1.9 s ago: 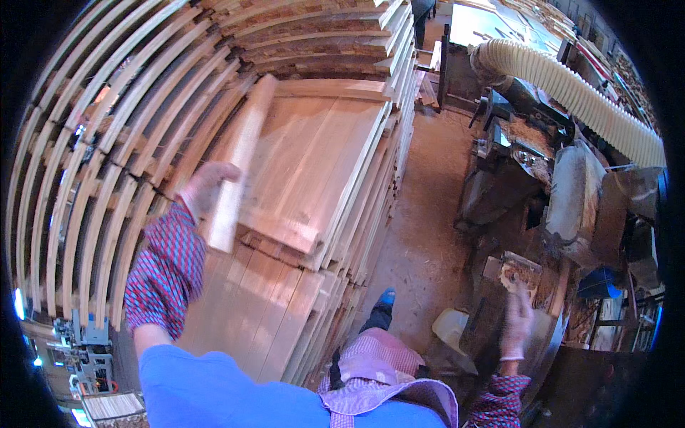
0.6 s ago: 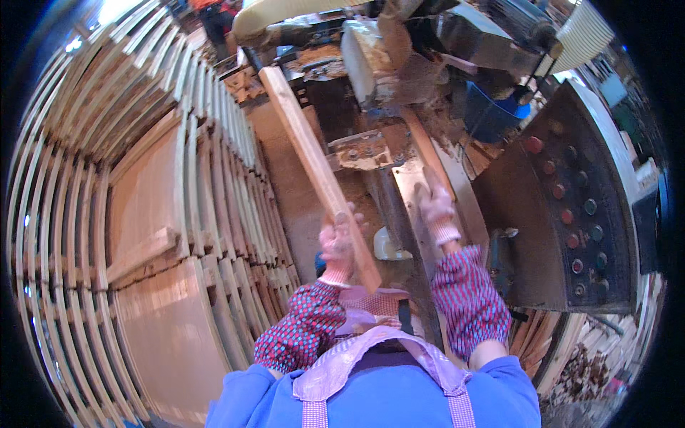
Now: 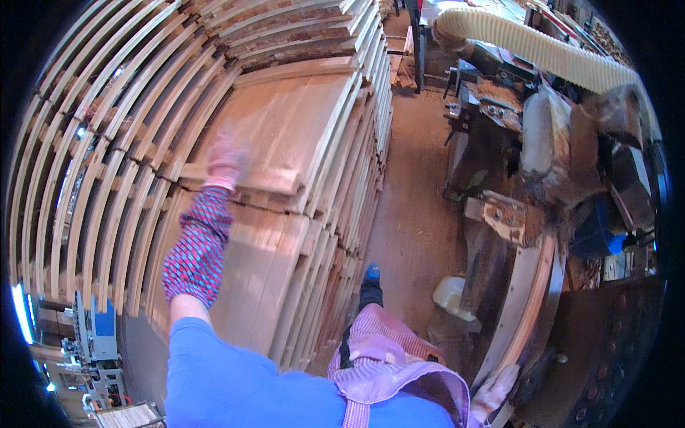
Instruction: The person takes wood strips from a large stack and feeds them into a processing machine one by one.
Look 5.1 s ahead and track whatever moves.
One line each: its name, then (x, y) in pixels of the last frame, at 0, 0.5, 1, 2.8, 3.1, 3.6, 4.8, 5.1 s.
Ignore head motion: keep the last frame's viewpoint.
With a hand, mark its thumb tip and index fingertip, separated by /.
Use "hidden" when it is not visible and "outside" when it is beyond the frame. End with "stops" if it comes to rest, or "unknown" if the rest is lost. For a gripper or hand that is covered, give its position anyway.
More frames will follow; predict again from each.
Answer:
wood strip: (533, 303) (558, 243) hidden hidden hidden hidden hidden hidden
wood strip: (203, 120) (212, 104) (289, 127) (533, 314) (559, 233) (580, 241) hidden hidden
wood strip: (246, 175) (246, 175) (246, 175) (216, 167) (220, 185) (472, 237) (553, 215) (553, 215)
wood strip: (246, 184) (246, 184) (246, 184) (207, 171) (213, 188) (491, 254) (523, 303) (524, 323)
left hand: (245, 143)/(225, 122) (192, 140)/(188, 127) (295, 152)/(299, 142) (237, 153)/(236, 162) (226, 189)/(227, 192) (480, 301)/(464, 253) (477, 284)/(469, 237) (361, 97)/(330, 88)
right hand: (499, 375)/(514, 365) (547, 272)/(557, 258) (483, 271)/(488, 255) (488, 375)/(507, 364) (539, 257)/(547, 243) (461, 346)/(474, 302) (474, 377)/(501, 359) (484, 384)/(502, 371)

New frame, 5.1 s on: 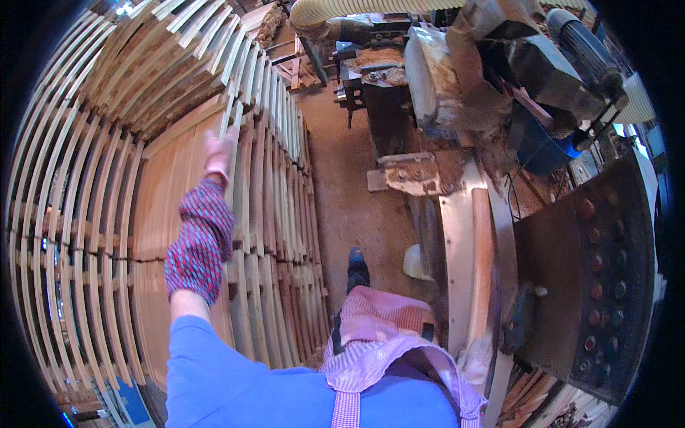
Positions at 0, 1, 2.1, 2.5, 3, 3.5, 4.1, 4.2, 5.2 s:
wood strip: (481, 270) (469, 149) hidden hidden hidden hidden hidden hidden hidden
wood strip: (182, 123) (206, 178) (482, 193) (477, 171) hidden hidden hidden hidden hidden
wood strip: (185, 129) (198, 185) (391, 226) (399, 221) (431, 173) (482, 294) (476, 184) (475, 177) hidden
wood strip: hidden hidden hidden hidden hidden (220, 154) (210, 151) (205, 165) (420, 251)
wood strip: hidden hidden hidden hidden hidden (224, 157) (214, 154) (210, 168) (375, 221)
wood strip: hidden hidden hidden hidden hidden hidden (218, 157) (215, 170) (403, 281)
left hand: (237, 128)/(213, 131) (194, 188)/(211, 174) (405, 284)/(409, 248) (416, 286)/(416, 255) (407, 298)/(403, 275) (216, 182)/(198, 159) (209, 185)/(200, 171) (204, 210)/(194, 197) (404, 271)/(398, 256)
right hand: (468, 342)/(482, 323) (398, 234)/(393, 215) (480, 235)/(490, 220) (410, 303)/(432, 265) (461, 220)/(457, 198) (463, 367)/(479, 352) (468, 200)/(474, 185) (437, 244)/(440, 228) (427, 327)/(446, 294)

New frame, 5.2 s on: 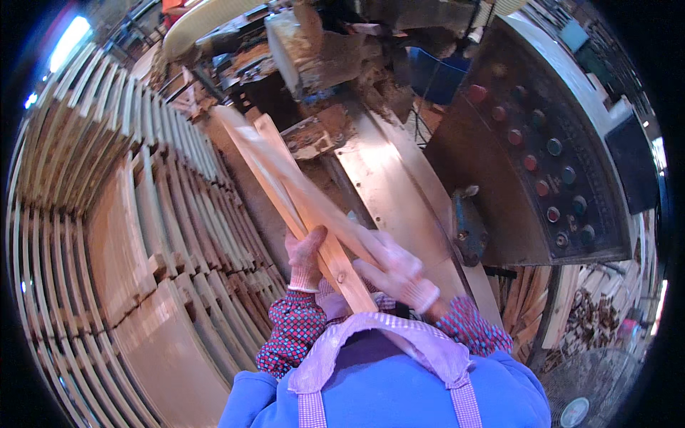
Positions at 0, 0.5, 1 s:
wood strip: (312, 199) (372, 133) (356, 111)
wood strip: (276, 195) (279, 180) (362, 183)
wood strip: (323, 238) (312, 198) (319, 197)
left hand: (318, 227)/(309, 217) (326, 222)/(312, 210) (352, 225)/(343, 210)
right hand: (361, 269)/(365, 230) (392, 184)/(393, 165) (393, 268)/(403, 235)

